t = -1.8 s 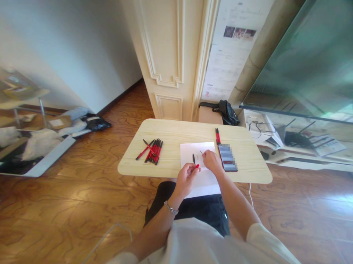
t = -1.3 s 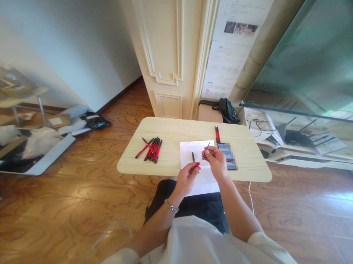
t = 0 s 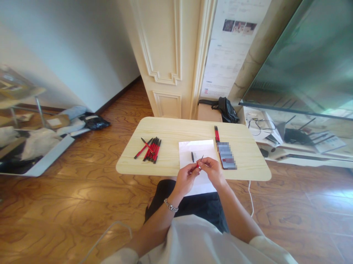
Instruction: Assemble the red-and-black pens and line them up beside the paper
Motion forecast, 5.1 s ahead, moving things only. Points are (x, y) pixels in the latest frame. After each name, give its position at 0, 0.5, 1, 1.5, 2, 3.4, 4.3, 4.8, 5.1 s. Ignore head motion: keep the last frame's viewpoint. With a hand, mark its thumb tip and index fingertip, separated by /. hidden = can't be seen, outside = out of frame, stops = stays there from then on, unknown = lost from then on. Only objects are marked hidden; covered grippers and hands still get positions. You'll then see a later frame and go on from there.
thin pen refill: (201, 159) (198, 161) (197, 159) (195, 158) (197, 158) hidden hidden (192, 157) (195, 158)
black pen grip section: (192, 157) (192, 157) (192, 157) (192, 157) (192, 157) (192, 157) (193, 157) (201, 144) (200, 146)
left hand: (200, 169)/(201, 166) (198, 169)/(198, 165) (194, 167)/(194, 164) stops
right hand: (200, 163)/(199, 163) (200, 164)/(198, 160) (197, 154)/(197, 155) (202, 149)/(200, 149) (201, 150)/(200, 149) (197, 159)/(195, 159) (193, 155)/(195, 156) (201, 146)/(200, 144) (201, 147)/(199, 145)

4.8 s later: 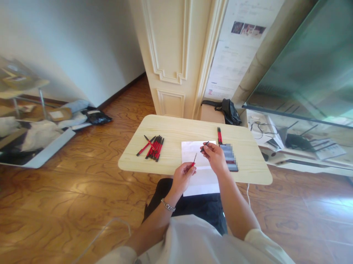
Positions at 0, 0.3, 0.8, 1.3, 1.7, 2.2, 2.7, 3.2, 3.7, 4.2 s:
red pen barrel with black end: (190, 166) (193, 167) (193, 168) (192, 168) (193, 168) (195, 175) (195, 171) (196, 174) stops
black pen grip section: (205, 145) (205, 146) (204, 148) (204, 149) (200, 156) (200, 159) (199, 159) (199, 161) stops
left hand: (196, 168)/(195, 165) (197, 169)/(197, 166) (197, 170)/(197, 167) (197, 170)/(197, 167) (197, 169)/(198, 166) (198, 170)/(201, 172) (199, 170)/(200, 170) (200, 170)/(201, 170) (200, 171)/(201, 172) (202, 173)/(201, 173)
right hand: (206, 147)/(204, 145) (205, 148)/(203, 146) (205, 149)/(202, 147) (204, 150)/(202, 147) (200, 156)/(198, 153) (200, 162)/(198, 160) (203, 158)/(199, 154) (201, 160)/(197, 158) (201, 161)/(198, 160) (202, 160)/(199, 160)

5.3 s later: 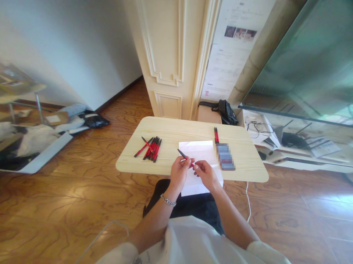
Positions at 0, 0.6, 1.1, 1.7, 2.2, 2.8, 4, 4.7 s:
red pen barrel with black end: (190, 162) (210, 156) (211, 157) (213, 157) (208, 150) (199, 142) (208, 144) (211, 148)
black pen grip section: (181, 153) (202, 162) (204, 165) (206, 166) (199, 152) (190, 142) (203, 152) (202, 154)
left hand: (190, 160)/(189, 159) (190, 160)/(189, 158) (185, 159)/(185, 158) (185, 159)/(185, 158) (188, 155)/(188, 148) (188, 155)/(188, 146) (188, 155)/(188, 146) (202, 162)/(202, 158)
right hand: (195, 166)/(195, 164) (219, 147)/(217, 148) (220, 145)/(216, 151) (221, 146)/(217, 151) (218, 139)/(209, 145) (193, 140)/(192, 142) (213, 136)/(208, 138) (222, 138)/(220, 138)

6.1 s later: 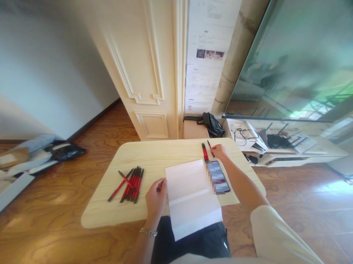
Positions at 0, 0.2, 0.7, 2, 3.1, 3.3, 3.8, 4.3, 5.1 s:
red pen barrel with black end: (126, 180) (126, 180) (126, 180) (126, 180) (161, 185) (181, 194) (188, 188) stops
black pen grip section: (121, 174) (121, 174) (121, 174) (121, 174) (157, 170) (176, 178) (184, 176) stops
left hand: (166, 182)/(166, 180) (167, 182)/(167, 179) (168, 182)/(167, 179) (161, 186)/(162, 183) (159, 179)/(161, 186) (180, 187)/(182, 194) (181, 194)/(181, 192) (179, 195)/(179, 191) (169, 193)/(169, 191)
right hand: (211, 150)/(211, 151) (210, 151)/(210, 151) (208, 153)/(210, 155) (202, 155)/(202, 157) (185, 189)/(184, 188) (181, 198)/(180, 192) (189, 191)/(188, 189) (188, 190)/(187, 187) (181, 179)/(187, 176)

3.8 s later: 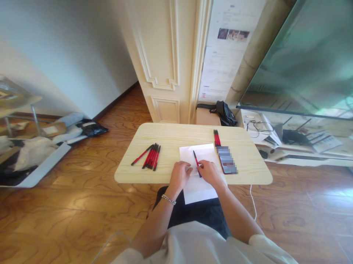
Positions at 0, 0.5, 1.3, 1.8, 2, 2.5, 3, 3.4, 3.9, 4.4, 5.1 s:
red pen barrel with black end: (197, 165) (196, 164) (197, 166) (196, 167) (196, 170) (197, 174) (198, 177) stops
black pen grip section: (195, 155) (194, 155) (194, 153) (196, 153) (196, 156) (198, 159) stops
left hand: (192, 168)/(192, 166) (190, 169)/(190, 166) (182, 164)/(182, 164) (196, 164)/(200, 167) (199, 165)/(200, 168) (199, 167)/(200, 176) (200, 169)/(203, 175) (200, 170)/(203, 173) (200, 170)/(203, 171) (199, 170)/(202, 170) (199, 171)/(200, 167)
right hand: (199, 167)/(198, 165) (198, 166)/(197, 164) (192, 156)/(197, 156) (197, 156)/(194, 158) (199, 157)/(194, 157) (200, 153)/(194, 158) (201, 156)/(196, 158) (200, 156)/(197, 158) (199, 157)/(197, 158) stops

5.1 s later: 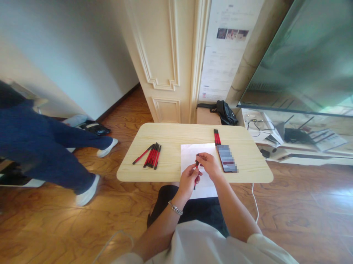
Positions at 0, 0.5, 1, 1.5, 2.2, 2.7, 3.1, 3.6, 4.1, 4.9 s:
red pen barrel with black end: (196, 176) (195, 178) (190, 178) (194, 180) (193, 179) (193, 180) (194, 179) (197, 179) (196, 178) (201, 169)
black pen grip section: (198, 158) (201, 149) (192, 158) stops
thin pen refill: hidden (198, 161) (190, 163) (196, 163) (195, 164) (201, 159) stops
right hand: (197, 157)/(196, 156) (203, 146)/(201, 145) (193, 157)/(194, 158) (198, 156)/(197, 159) (196, 162)/(196, 165) (199, 157)/(201, 159) (199, 159)/(197, 164) (198, 166)/(194, 169) (204, 157)/(203, 158) (202, 167)/(202, 166)

